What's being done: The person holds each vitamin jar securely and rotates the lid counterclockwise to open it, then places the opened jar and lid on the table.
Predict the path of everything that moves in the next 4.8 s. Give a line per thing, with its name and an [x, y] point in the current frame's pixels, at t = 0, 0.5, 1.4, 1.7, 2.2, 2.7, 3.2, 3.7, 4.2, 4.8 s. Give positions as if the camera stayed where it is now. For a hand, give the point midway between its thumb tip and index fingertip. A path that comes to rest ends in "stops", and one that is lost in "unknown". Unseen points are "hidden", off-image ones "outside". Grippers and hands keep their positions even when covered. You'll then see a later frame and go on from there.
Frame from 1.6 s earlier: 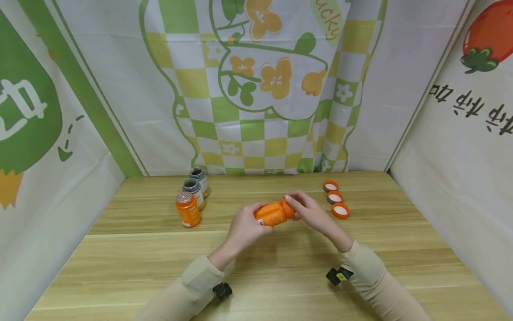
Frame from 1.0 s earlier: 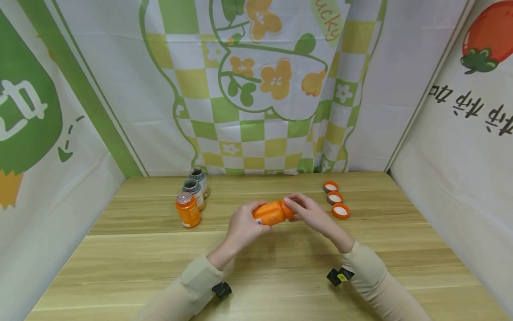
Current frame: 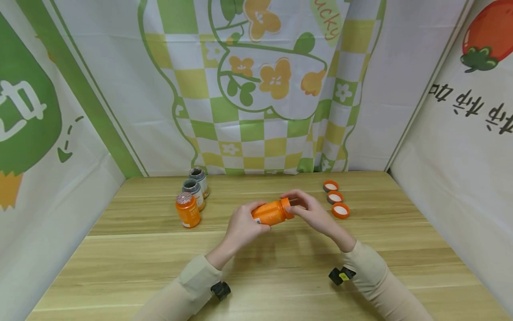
orange vitamin jar: [269, 213] [269, 214] [270, 214] [270, 214] [267, 212] [262, 210] [254, 208] [246, 207] [239, 208] [232, 207]
orange jar lid: [286, 208] [287, 208] [288, 209] [289, 208] [291, 207] [297, 207] [302, 208] [306, 210] [310, 212] [313, 214]
left hand: [263, 215] [263, 215] [263, 216] [263, 215] [261, 214] [255, 213] [249, 212] [241, 211] [234, 211] [227, 211]
right hand: [276, 201] [276, 203] [278, 205] [278, 204] [281, 204] [287, 204] [293, 207] [295, 208] [299, 210] [302, 212]

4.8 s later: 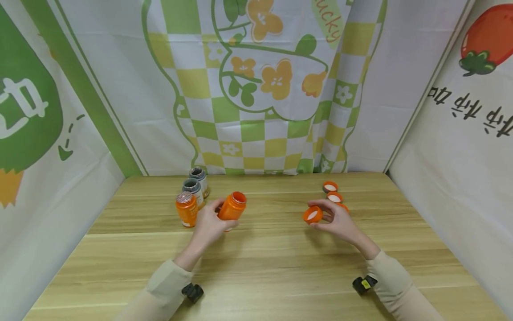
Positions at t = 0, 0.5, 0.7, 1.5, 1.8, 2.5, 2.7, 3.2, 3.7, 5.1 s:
orange vitamin jar: [232, 207] [227, 208] [224, 209] [213, 212] [208, 213] [200, 217] [199, 218] [193, 222] [189, 226] [181, 225]
orange jar lid: [313, 214] [315, 215] [319, 216] [327, 220] [330, 222] [339, 225] [342, 225] [345, 226] stops
left hand: [228, 210] [223, 211] [220, 212] [210, 214] [206, 212] [198, 217] [197, 218] [191, 222] [186, 226] [177, 226]
right hand: [302, 213] [305, 212] [308, 212] [314, 217] [318, 219] [326, 222] [329, 223] [333, 224] stops

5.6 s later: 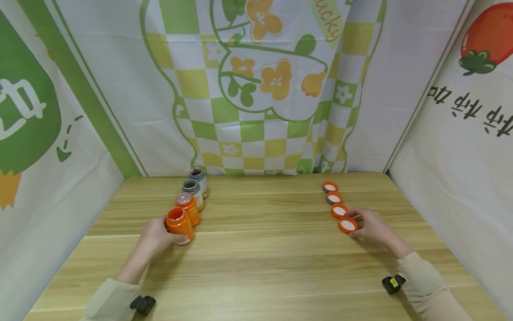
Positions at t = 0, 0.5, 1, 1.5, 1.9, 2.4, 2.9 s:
left hand: [177, 228] [176, 229] [174, 235] [172, 243] [180, 246] [195, 243] [212, 229]
right hand: [338, 223] [339, 222] [350, 228] [350, 238] [345, 239] [333, 236] [318, 226]

